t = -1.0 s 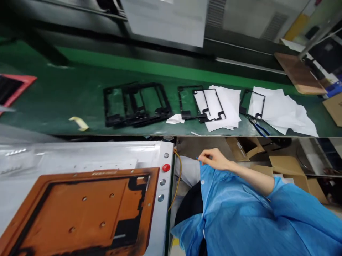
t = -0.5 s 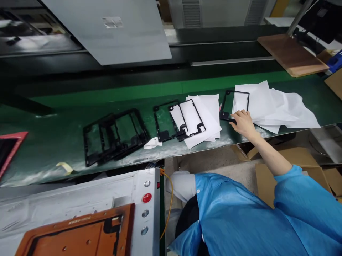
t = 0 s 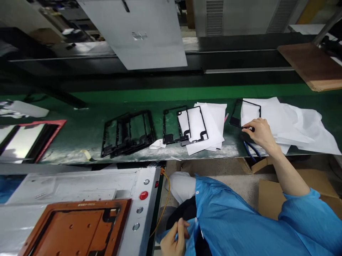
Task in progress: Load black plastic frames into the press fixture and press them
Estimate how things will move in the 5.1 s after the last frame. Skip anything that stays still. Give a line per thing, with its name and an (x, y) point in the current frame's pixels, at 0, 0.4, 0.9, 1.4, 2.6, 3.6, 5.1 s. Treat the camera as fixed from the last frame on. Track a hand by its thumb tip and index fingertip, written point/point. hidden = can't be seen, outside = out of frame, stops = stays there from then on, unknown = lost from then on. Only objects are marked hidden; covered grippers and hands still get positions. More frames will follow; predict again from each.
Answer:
black plastic frame: (245, 116) (230, 118) (221, 131) (195, 134) (174, 148) (180, 147) (179, 147)
left hand: (182, 219)/(189, 229) (213, 172)/(216, 170) (227, 148)/(220, 136) (190, 185)/(182, 157) (184, 206)/(169, 175) (193, 207)/(179, 171) (191, 211)/(175, 173)
right hand: (243, 128)/(242, 129) (232, 133)/(230, 132) (230, 148)/(226, 143) (226, 175)/(228, 139) (220, 184)/(217, 148) (218, 170)/(213, 146) (218, 176)/(216, 147)

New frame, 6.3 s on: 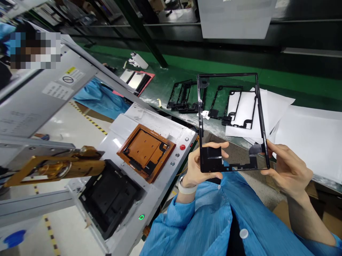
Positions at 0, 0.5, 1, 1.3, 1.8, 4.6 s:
black plastic frame: (232, 122) (235, 121) (231, 125) (228, 130) (227, 130) (121, 182)
left hand: (224, 185)/(219, 146) (224, 188)/(218, 148) (217, 189)/(213, 148) (222, 190)/(216, 148) (221, 192)/(215, 149) (120, 249)/(129, 197)
right hand: (258, 172)/(272, 143) (261, 175)/(280, 147) (260, 177)/(277, 146) (259, 174)/(268, 145) (258, 175)/(268, 145) unknown

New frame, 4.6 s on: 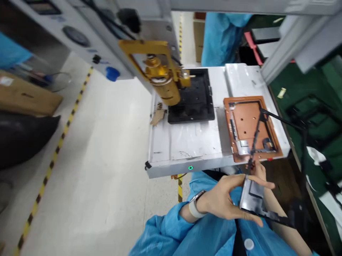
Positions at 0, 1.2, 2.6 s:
black plastic frame: (278, 171) (306, 203) (279, 180)
left hand: outside/(270, 191) outside/(289, 219) (266, 247)/(250, 189)

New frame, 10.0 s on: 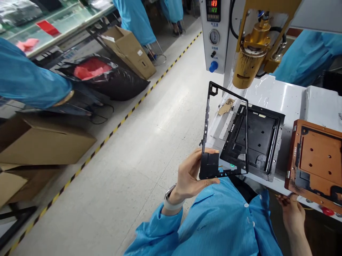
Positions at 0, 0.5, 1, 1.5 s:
left hand: (223, 187)/(215, 153) (224, 192)/(215, 155) (222, 183)/(213, 151) (222, 172)/(212, 144)

